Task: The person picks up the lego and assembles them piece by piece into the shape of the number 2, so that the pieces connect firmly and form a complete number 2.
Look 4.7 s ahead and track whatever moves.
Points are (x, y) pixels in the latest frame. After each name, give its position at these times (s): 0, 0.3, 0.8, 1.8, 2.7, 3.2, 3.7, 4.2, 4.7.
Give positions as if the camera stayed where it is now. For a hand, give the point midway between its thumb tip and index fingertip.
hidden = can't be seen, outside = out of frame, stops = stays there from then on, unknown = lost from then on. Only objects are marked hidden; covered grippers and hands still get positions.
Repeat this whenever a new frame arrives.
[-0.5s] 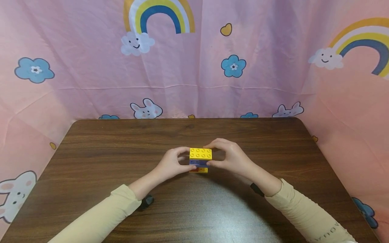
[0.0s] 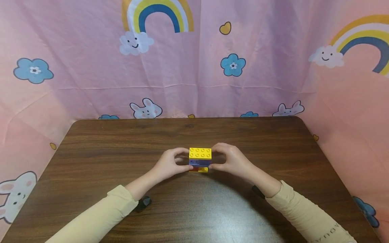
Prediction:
yellow, blue and red lego assembly: (199, 161) (199, 160) (199, 160) (200, 157) (201, 153) (202, 151) stops
left hand: (185, 160) (184, 160) (183, 160) (183, 156) (187, 152) stops
right hand: (202, 160) (202, 162) (201, 162) (203, 158) (204, 152) stops

